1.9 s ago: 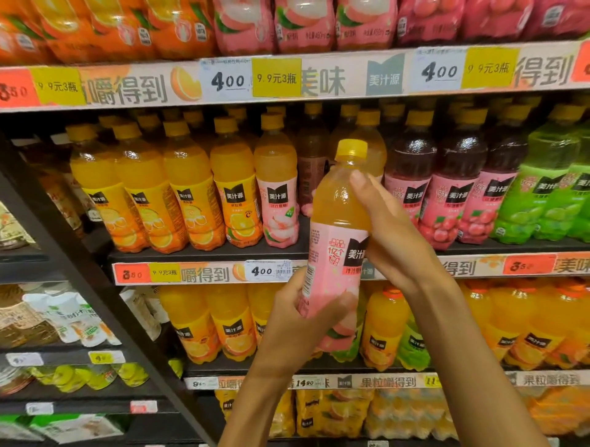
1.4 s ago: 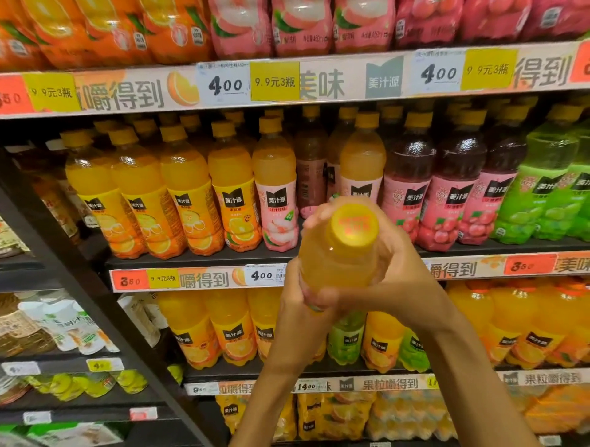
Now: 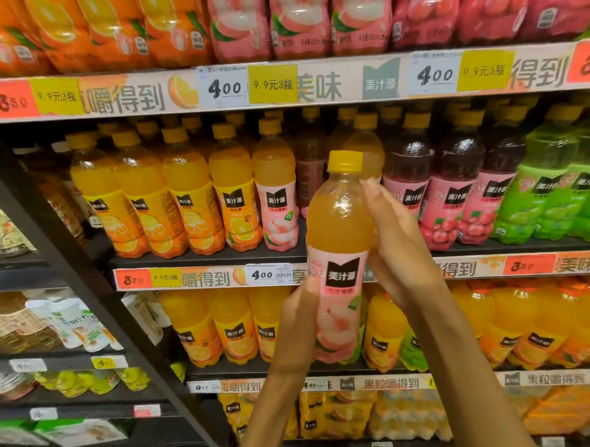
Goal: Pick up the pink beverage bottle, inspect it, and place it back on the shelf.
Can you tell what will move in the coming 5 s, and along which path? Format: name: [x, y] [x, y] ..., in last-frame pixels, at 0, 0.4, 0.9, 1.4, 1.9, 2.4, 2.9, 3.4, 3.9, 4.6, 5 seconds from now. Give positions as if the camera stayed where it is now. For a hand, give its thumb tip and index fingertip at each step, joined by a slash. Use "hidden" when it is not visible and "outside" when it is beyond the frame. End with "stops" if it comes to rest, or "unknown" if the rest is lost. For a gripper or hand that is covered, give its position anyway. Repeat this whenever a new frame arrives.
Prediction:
peach juice bottle with light pink label: [339, 256] [344, 257] [334, 270] [336, 258] [352, 256] [347, 251] [342, 250] [356, 256] [345, 273] [333, 250] [348, 236]
left hand: [322, 281]/[351, 292] [312, 264]/[342, 292] [312, 274]/[362, 296] [322, 271]/[351, 285] [357, 327]/[343, 278] [374, 311]/[353, 272] [349, 291]/[352, 279] [322, 276]/[365, 284] [339, 312]/[367, 286] [353, 293]/[331, 271] [359, 296]/[343, 249]
right hand: [360, 180]/[332, 182] [353, 181]/[330, 189] [339, 186]/[312, 193] [339, 193]/[322, 187] [355, 236]/[329, 193] [331, 214]/[331, 181] [357, 193]/[342, 173] [366, 190]/[340, 182] [336, 205]/[311, 216] [335, 195]/[320, 195] [346, 204]/[331, 175]

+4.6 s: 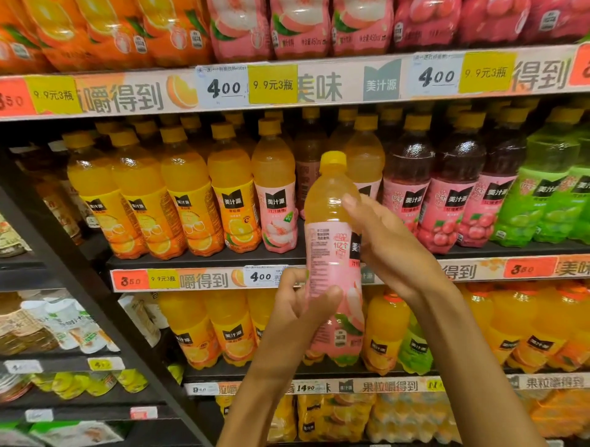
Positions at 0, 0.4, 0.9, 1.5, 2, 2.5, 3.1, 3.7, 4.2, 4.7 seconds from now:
peach juice bottle with light pink label: [333, 253] [348, 240] [330, 198] [315, 194] [316, 185] stops
peach juice bottle with light pink label: [365, 169] [365, 169] [365, 169] [365, 169] [365, 169] [354, 169] [355, 192] [376, 231] [365, 257] [365, 279]
left hand: [353, 297]/[330, 274] [359, 300]/[343, 252] [349, 252]/[312, 223] [331, 248]/[295, 216] [325, 238]/[297, 208] [331, 234]/[310, 209] [361, 252]/[331, 213] [377, 286]/[378, 255] [345, 268]/[369, 274] [345, 278]/[381, 292]
right hand: [335, 197]/[319, 197] [346, 206]/[331, 177] [320, 197]/[344, 145] [302, 186]/[330, 147] [317, 191]/[335, 150] [353, 157]/[377, 139] [328, 205]/[363, 148] [385, 165]/[359, 162] [382, 166]/[352, 181] [358, 187]/[349, 200]

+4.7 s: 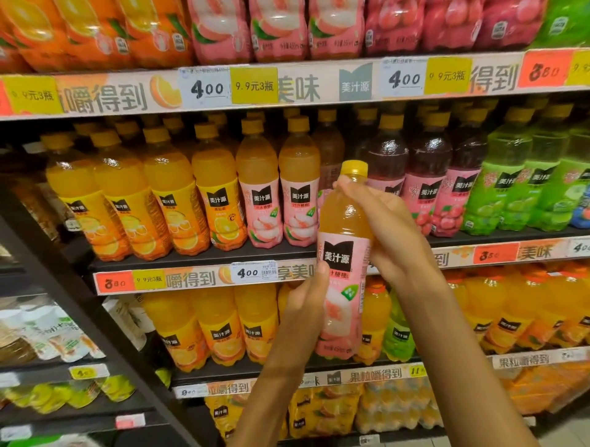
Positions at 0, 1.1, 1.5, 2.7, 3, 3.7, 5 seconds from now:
peach juice bottle with light pink label: [344, 259] [350, 277] [345, 277] [324, 247] [338, 249] [349, 256] [362, 263]
left hand: [327, 265]/[362, 279] [321, 257]/[353, 264] [342, 280]/[384, 285] [336, 291]/[318, 246] [349, 319]/[341, 273] [329, 273]/[352, 270] [355, 270]/[384, 275]
right hand: [337, 181]/[329, 193] [338, 195]/[327, 209] [334, 207]/[319, 221] [318, 268]/[302, 203] [332, 226]/[307, 178] [349, 179]/[327, 182] [353, 197]/[326, 222]

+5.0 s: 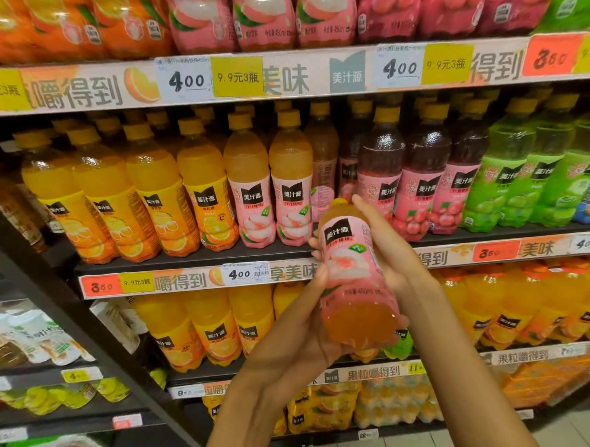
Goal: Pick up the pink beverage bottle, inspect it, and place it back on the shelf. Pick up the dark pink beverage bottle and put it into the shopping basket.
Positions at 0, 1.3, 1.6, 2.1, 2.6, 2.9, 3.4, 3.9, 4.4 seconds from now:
peach juice bottle with light pink label: [353, 270] [341, 236] [342, 250] [328, 243] [347, 203] [340, 199] [337, 192] [334, 183] [334, 178]
left hand: [346, 277]/[379, 279] [335, 299]/[313, 246] [332, 299]/[330, 269] [317, 285]/[343, 274] [354, 258]/[331, 222] [341, 249]/[316, 220] [340, 242]/[316, 219] [339, 237]/[310, 217] [339, 228]/[315, 204]
right hand: [346, 195]/[320, 221] [327, 256]/[329, 177] [349, 209]/[323, 175] [347, 183]/[326, 174] [335, 182]/[363, 139] [323, 187]/[350, 144] [330, 185]/[359, 142] [325, 177]/[353, 144] [360, 154]/[408, 125]

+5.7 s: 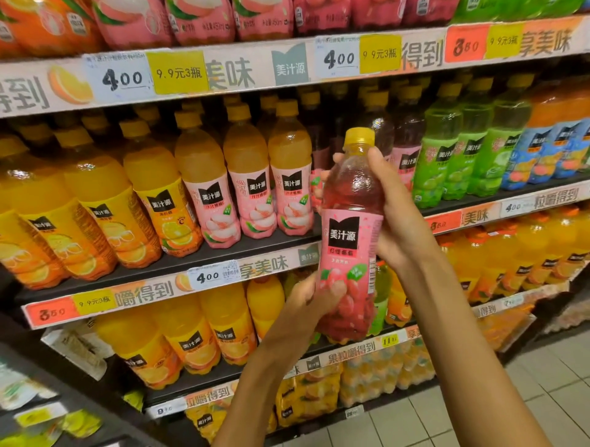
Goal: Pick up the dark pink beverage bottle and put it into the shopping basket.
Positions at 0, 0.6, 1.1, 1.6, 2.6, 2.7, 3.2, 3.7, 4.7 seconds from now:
grape juice bottle with dark pink label: [350, 236] [455, 220] [499, 224] [480, 228] [442, 191] [446, 193] [458, 183] [434, 187] [394, 171]
left hand: [356, 286]/[363, 277] [404, 235]/[418, 251] [442, 215]/[491, 236] [468, 217]/[477, 226] [402, 239]/[362, 200] [401, 231]/[361, 191] [409, 259]/[372, 214] [380, 228]/[379, 222] [380, 222]/[344, 197]
right hand: [363, 152]/[331, 162] [415, 140]/[380, 157] [413, 147]/[367, 170] [371, 169]/[349, 192] [409, 226]/[388, 155] [414, 228]/[396, 159] [422, 161]/[399, 138] [408, 135]/[385, 130] [391, 126]/[362, 116]

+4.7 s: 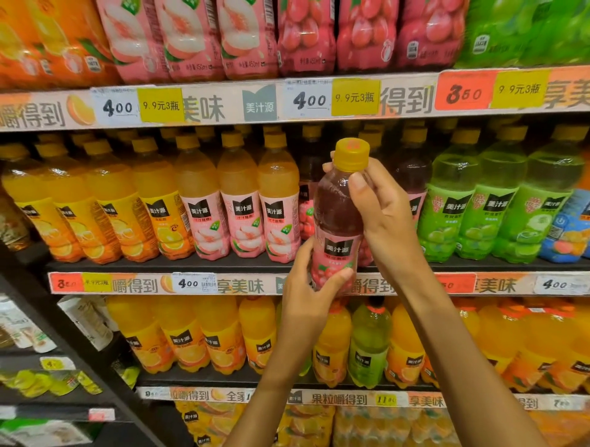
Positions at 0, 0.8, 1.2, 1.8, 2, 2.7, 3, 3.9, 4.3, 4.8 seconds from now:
grape juice bottle with dark pink label: [339, 221] [325, 208] [321, 203] stops
grape juice bottle with dark pink label: [372, 146] [372, 146] [372, 146] [372, 146] [365, 189] [389, 214] [391, 242] [373, 269] [369, 292] hidden
left hand: [349, 269]/[323, 234] [337, 246]/[312, 219] [332, 252]/[301, 225] [335, 242]/[302, 222] [334, 245]/[303, 219] [393, 279]/[349, 223] [386, 307]/[382, 265] [334, 268]/[378, 304] [342, 272]/[396, 297] unknown
right hand: [345, 173]/[328, 157] [327, 209]/[341, 167] [322, 196]/[341, 158] [362, 172]/[395, 152] [355, 181]/[391, 158] [374, 189]/[386, 167] [393, 181]/[365, 173] [381, 176]/[354, 187] [379, 190]/[351, 206] unknown

